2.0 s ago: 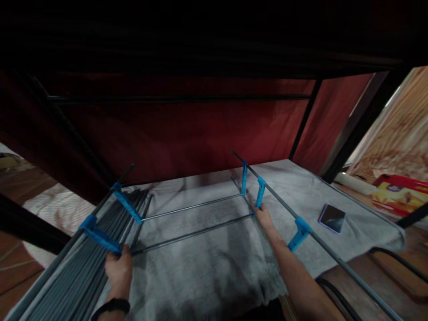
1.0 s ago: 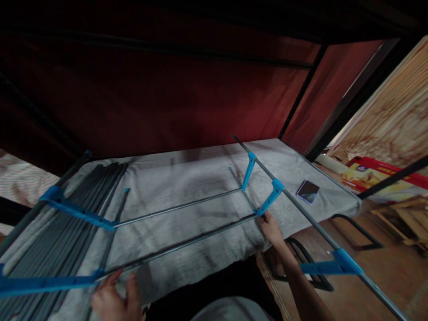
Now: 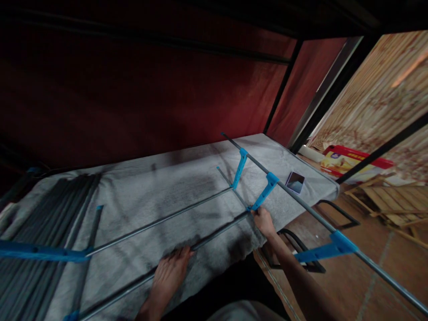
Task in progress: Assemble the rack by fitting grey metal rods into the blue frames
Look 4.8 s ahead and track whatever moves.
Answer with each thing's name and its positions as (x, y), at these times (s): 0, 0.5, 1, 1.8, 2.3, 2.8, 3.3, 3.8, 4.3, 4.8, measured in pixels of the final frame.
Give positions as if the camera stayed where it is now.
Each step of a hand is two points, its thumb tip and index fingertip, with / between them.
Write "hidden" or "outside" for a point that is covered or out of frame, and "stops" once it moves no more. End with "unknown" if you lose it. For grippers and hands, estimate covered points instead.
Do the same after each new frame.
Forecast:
partly assembled blue and grey rack: (195, 246) (196, 246) (195, 246) (191, 250) (192, 249) (193, 250) (192, 251) (186, 256) (176, 273) (186, 250)
left hand: (188, 255)/(190, 254) (187, 255)/(190, 253) (189, 252)/(189, 248) (193, 209)/(196, 206) (192, 209)/(195, 206) (192, 210)/(196, 206) (191, 210)/(196, 206) (192, 215)/(194, 206) (118, 252)/(130, 242) (133, 236)/(130, 227)

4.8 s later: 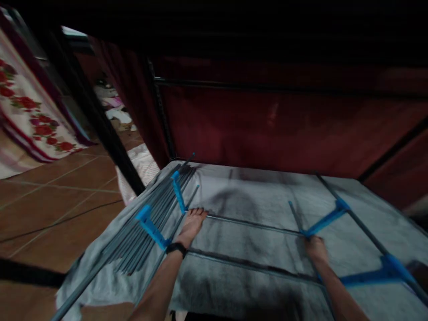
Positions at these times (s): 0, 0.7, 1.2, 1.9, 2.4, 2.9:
left hand: (207, 221)/(206, 213) (201, 217)/(208, 213) (204, 222)/(210, 217) (205, 217)/(201, 212) (204, 221)/(196, 210) (206, 218)/(202, 211)
right hand: (305, 239)/(303, 244) (311, 238)/(310, 239) (308, 240)/(309, 245) (307, 235)/(308, 241) (305, 237)/(305, 243) (305, 235)/(309, 242)

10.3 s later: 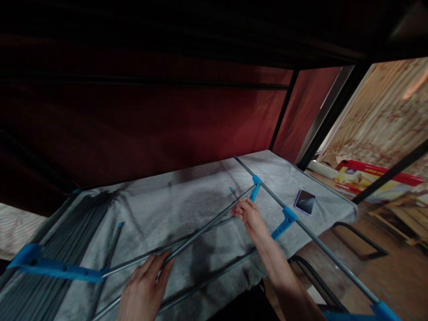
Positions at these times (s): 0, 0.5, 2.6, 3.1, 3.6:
partly assembled blue and grey rack: (211, 277) (211, 277) hidden (173, 315) (181, 308)
grey metal rod: (186, 243) (182, 235) (169, 213) (163, 221) (174, 215)
left hand: (171, 264)/(169, 253) (168, 253)/(170, 242) (175, 217)/(173, 209) (167, 227)/(167, 199) (58, 225)/(56, 231)

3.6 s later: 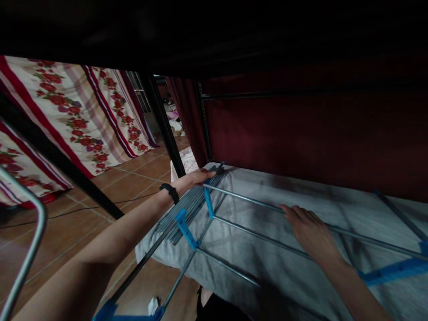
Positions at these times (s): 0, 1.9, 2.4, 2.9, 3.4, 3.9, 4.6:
partly assembled blue and grey rack: (254, 282) (246, 272) (271, 275) (297, 295) (310, 297) (314, 298) (314, 296)
grey metal rod: (278, 209) (275, 210) (272, 206) (283, 208) (289, 211) (296, 213) (293, 213)
left hand: (218, 173)/(215, 176) (218, 178)/(214, 187) (240, 171)/(241, 166) (385, 246)/(387, 233) (414, 252)/(412, 243) (417, 251)/(411, 247) (406, 249)/(402, 243)
right hand: (294, 219)/(283, 208) (276, 214)/(278, 217) (400, 228)/(389, 211) outside (418, 230)/(406, 235) unknown

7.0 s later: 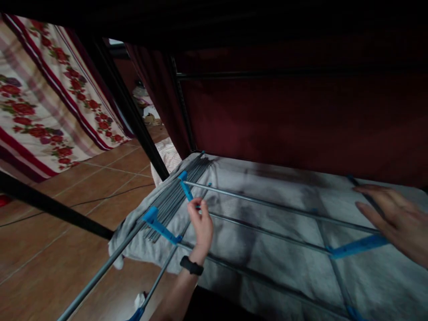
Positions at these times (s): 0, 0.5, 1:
partly assembled blue and grey rack: (244, 270) (232, 269) (230, 267)
left hand: (204, 203)/(205, 201) (182, 182)/(185, 178) (185, 179)/(190, 184)

